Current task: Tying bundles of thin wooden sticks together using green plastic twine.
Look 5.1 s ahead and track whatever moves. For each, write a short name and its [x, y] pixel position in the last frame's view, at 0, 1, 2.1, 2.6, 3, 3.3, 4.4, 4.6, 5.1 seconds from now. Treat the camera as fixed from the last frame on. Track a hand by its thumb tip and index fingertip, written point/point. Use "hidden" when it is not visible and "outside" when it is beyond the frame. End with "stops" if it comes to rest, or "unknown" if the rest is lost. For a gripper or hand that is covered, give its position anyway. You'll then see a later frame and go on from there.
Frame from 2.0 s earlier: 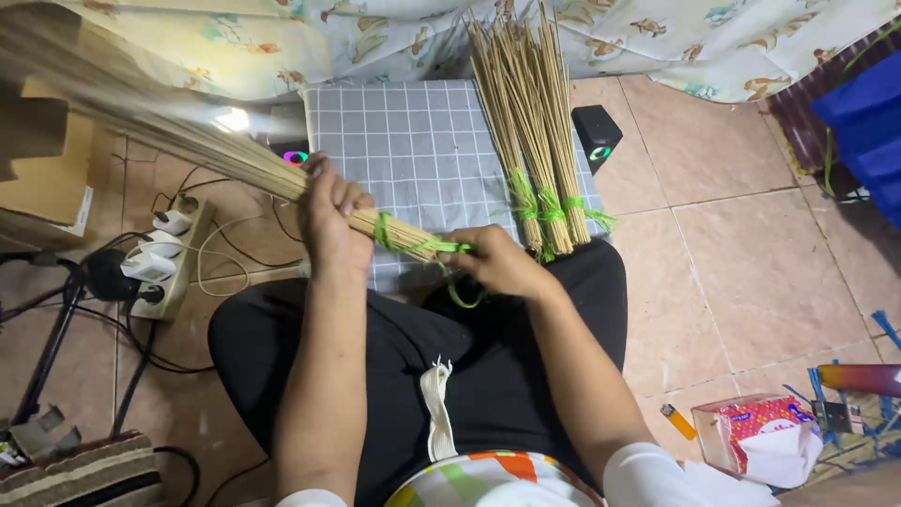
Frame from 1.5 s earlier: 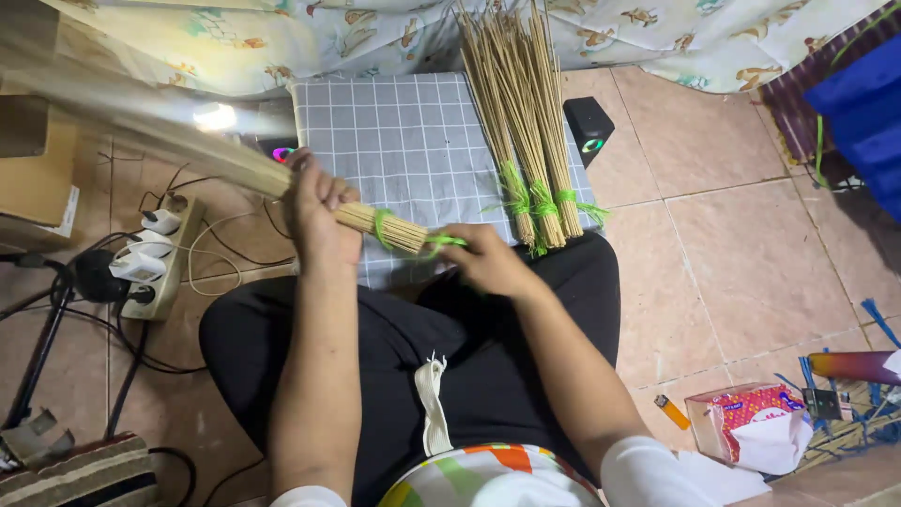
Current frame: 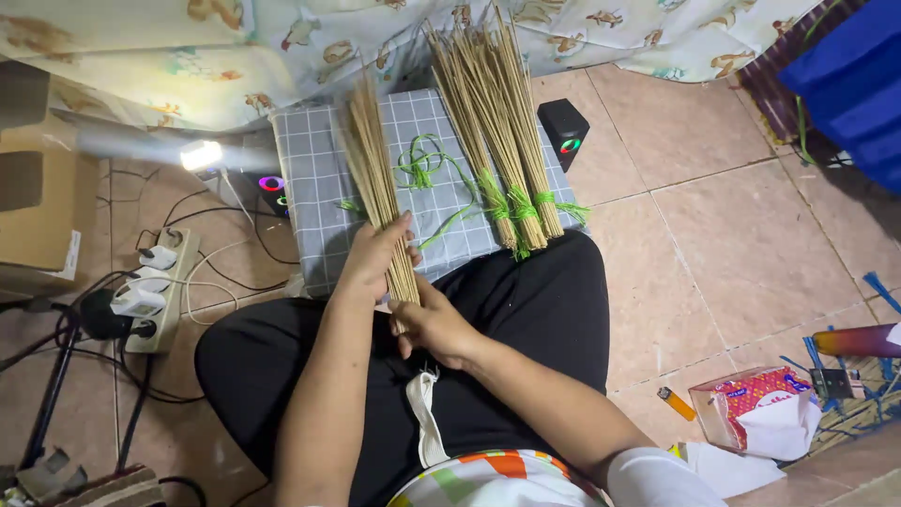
bundle of thin wooden sticks: [379, 194] [342, 180] [380, 166] [375, 160] stops
bundle of thin wooden sticks: [527, 134] [527, 134] [527, 134] [527, 134] [527, 134] [527, 134] [537, 128] [556, 131] [496, 160]
green plastic twine: [555, 203] [555, 203] [555, 203] [555, 203] [555, 203] [556, 201] [558, 197] [582, 198] [627, 282]
left hand: [407, 213]/[401, 224] [373, 216]/[357, 200] [393, 198]/[361, 173] [411, 204]/[389, 181] [424, 208]/[405, 186] [419, 221]/[396, 178] [427, 209]/[396, 179] [423, 197]/[392, 166] [464, 237]/[462, 202]
right hand: [395, 301]/[397, 275] [422, 217]/[411, 202] [401, 254]/[404, 238] [408, 272]/[419, 228] [432, 271]/[421, 239] [554, 190]/[559, 171] [544, 209]/[568, 187] [572, 213]/[591, 191] [620, 298]/[621, 259]

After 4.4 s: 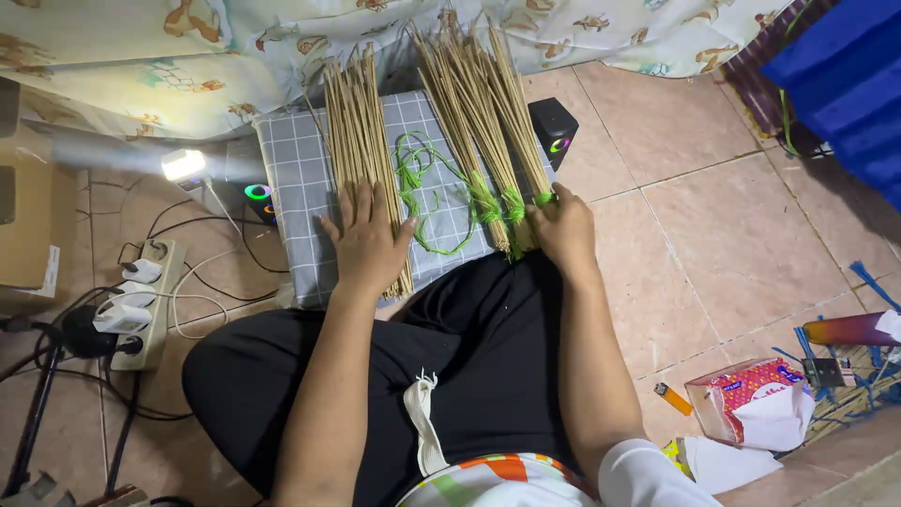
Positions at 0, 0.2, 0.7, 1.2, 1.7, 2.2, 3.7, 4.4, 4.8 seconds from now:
bundle of thin wooden sticks: [521, 130] [540, 133] [478, 166] [218, 153] [263, 162] [261, 164] [255, 170] [261, 168] [211, 198]
green plastic twine: [545, 199] [568, 199] [614, 283] [406, 254] [369, 277] [360, 268] [402, 278] [415, 296] [387, 257]
left hand: [413, 216]/[381, 187] [408, 204]/[376, 174] [450, 244]/[447, 208] [352, 182]/[353, 181] [332, 185]/[327, 166] [328, 187]/[324, 181] [308, 187]/[312, 223] [333, 206]/[348, 175] [286, 187]/[273, 174]
right hand: [531, 211]/[554, 188] [558, 214]/[577, 191] [607, 300]/[607, 260] [415, 287]/[418, 207] [386, 268]/[391, 266] [398, 268]/[396, 268] [442, 216]/[421, 215] [415, 275]/[386, 262] [430, 273]/[432, 278]

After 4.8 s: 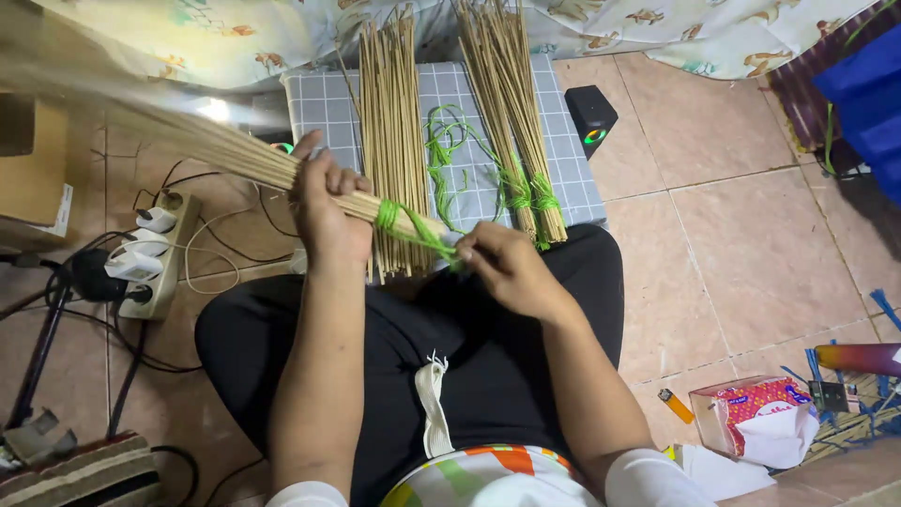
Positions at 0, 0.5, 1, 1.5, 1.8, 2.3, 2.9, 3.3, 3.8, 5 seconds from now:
bundle of thin wooden sticks: [246, 155] [216, 166] [217, 167] [227, 166] [217, 163] [187, 175] [317, 137] [383, 156] [340, 147] [347, 135]
green plastic twine: [420, 232] [458, 235] [473, 231] [418, 229] [434, 236] [579, 245] [503, 144] [487, 198] stops
left hand: [325, 150]/[312, 136] [313, 161]/[301, 150] [310, 160]/[299, 152] [310, 162]/[298, 154] [297, 154]/[285, 151] [268, 163]/[254, 160] [386, 176]/[385, 175] [404, 179]/[409, 195] [359, 168]/[323, 137] [369, 164]/[335, 139]
right hand: [461, 254]/[462, 259] [557, 204]/[557, 223] [618, 192]/[603, 211] [493, 232]/[514, 178] [474, 259]/[467, 252] [636, 168]/[619, 194] [489, 132]/[510, 91] [462, 206]/[487, 160] [466, 219]/[479, 182] [537, 195]/[553, 172]

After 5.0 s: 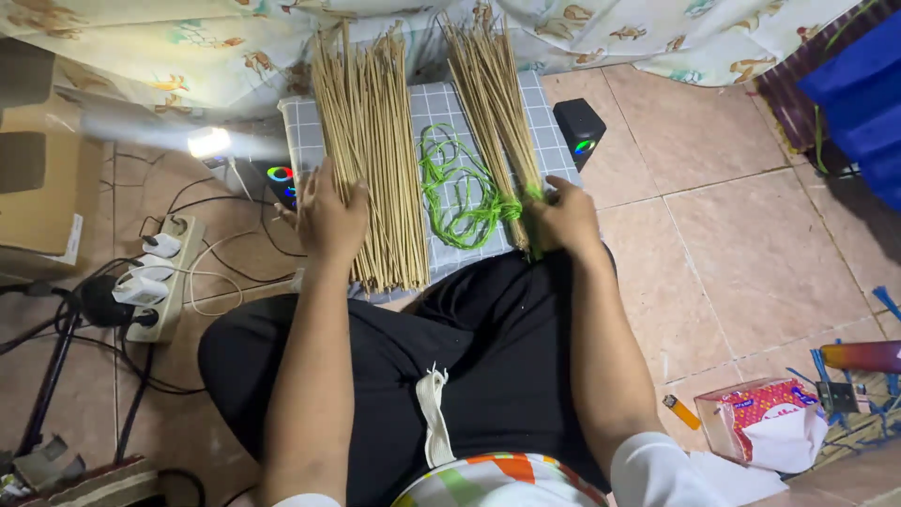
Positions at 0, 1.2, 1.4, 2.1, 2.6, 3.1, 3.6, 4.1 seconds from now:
bundle of thin wooden sticks: [514, 134] [266, 139] [320, 146] [276, 158] [262, 159] [272, 150] [223, 158] [219, 202]
green plastic twine: [535, 200] [436, 236] [422, 249] [403, 251] [402, 247] [405, 255] [419, 235] [409, 225]
left hand: [364, 182]/[331, 159] [376, 160]/[347, 143] [338, 190]/[354, 132] [371, 178]/[368, 162] [367, 177]/[363, 163] [371, 175]/[371, 164] [319, 170]/[317, 163] [327, 177]/[321, 168]
right hand: [531, 206]/[547, 182] [444, 259]/[443, 192] [446, 248]/[426, 209] [426, 250]/[426, 249] [414, 252]/[418, 250] [424, 249]/[420, 245] [511, 193]/[496, 225] [408, 242]/[406, 243]

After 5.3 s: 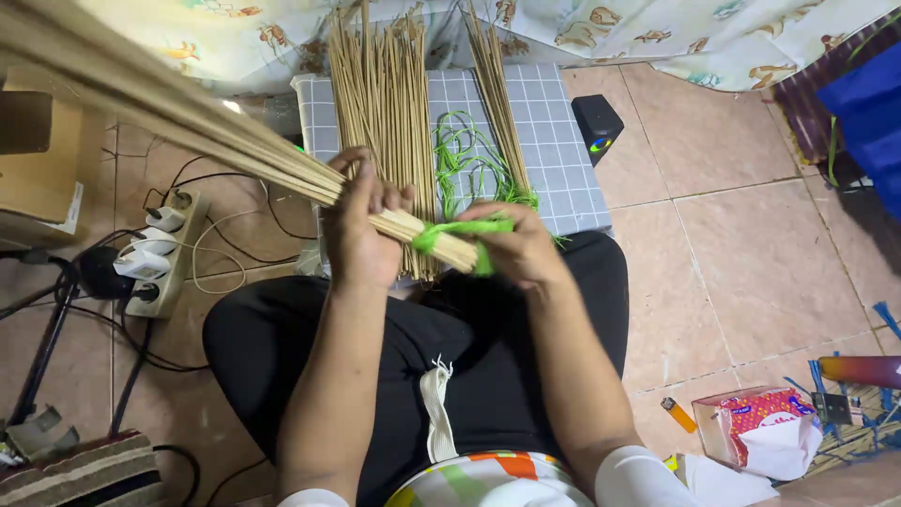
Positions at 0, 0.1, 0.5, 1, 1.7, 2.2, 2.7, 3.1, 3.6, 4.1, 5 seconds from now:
bundle of thin wooden sticks: [239, 141] [229, 164] [198, 179] [199, 186] [183, 193] [178, 208] [218, 136] [363, 137] [404, 148] [381, 132] hidden
green plastic twine: [458, 234] [444, 232] [473, 216] [551, 223] [450, 217] [619, 170] [557, 65] [490, 99] stops
left hand: [366, 162]/[364, 152] [339, 156]/[331, 148] [283, 152]/[281, 144] [273, 152]/[271, 146] [244, 153]/[243, 150] [202, 154]/[206, 153] [321, 157]/[316, 151] [412, 173]/[408, 179] [431, 192]/[407, 166] [391, 174]/[371, 111] [432, 178]/[392, 151]
right hand: [470, 231]/[456, 218] [488, 244]/[480, 246] [595, 190]/[593, 183] [714, 190]/[692, 185] [530, 220]/[523, 232] [667, 138]/[665, 147] outside [509, 123]/[536, 67] [414, 277]/[413, 266] [447, 250]/[461, 211] [543, 190]/[543, 178]

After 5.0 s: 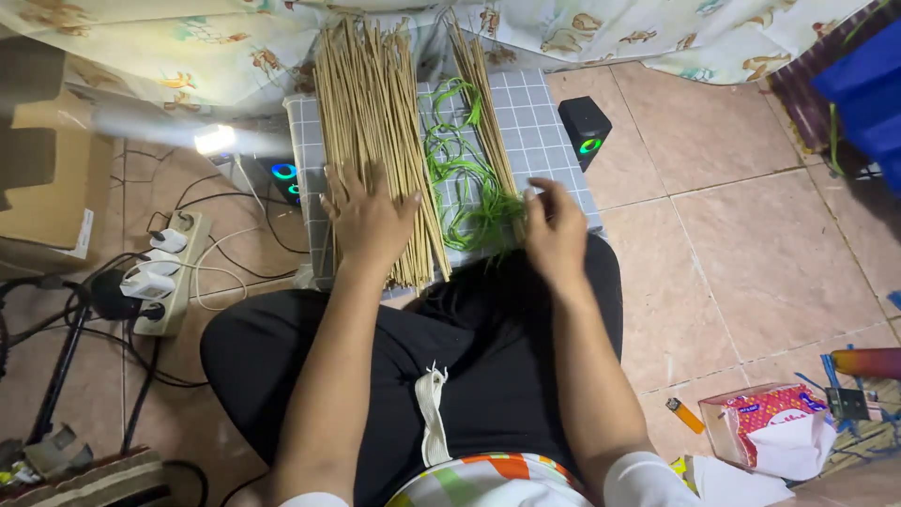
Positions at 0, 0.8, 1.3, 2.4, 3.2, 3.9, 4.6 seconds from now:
bundle of thin wooden sticks: [490, 134] [544, 127] [610, 116] [305, 148] [229, 169] [301, 159] [337, 164]
green plastic twine: [510, 207] [577, 181] [689, 184] [417, 268] [402, 257] [415, 272] [437, 250]
left hand: [418, 189]/[379, 164] [430, 220]/[410, 183] [441, 199]/[413, 165] [366, 176]/[363, 152] [323, 167]/[350, 147] [342, 166]/[368, 169] [367, 170]/[393, 174]
right hand: [529, 195]/[528, 183] [586, 204]/[584, 170] [693, 211]/[716, 176] [474, 209]/[460, 181] [423, 245]/[421, 250] [424, 270]/[419, 258] [439, 251]/[442, 233]

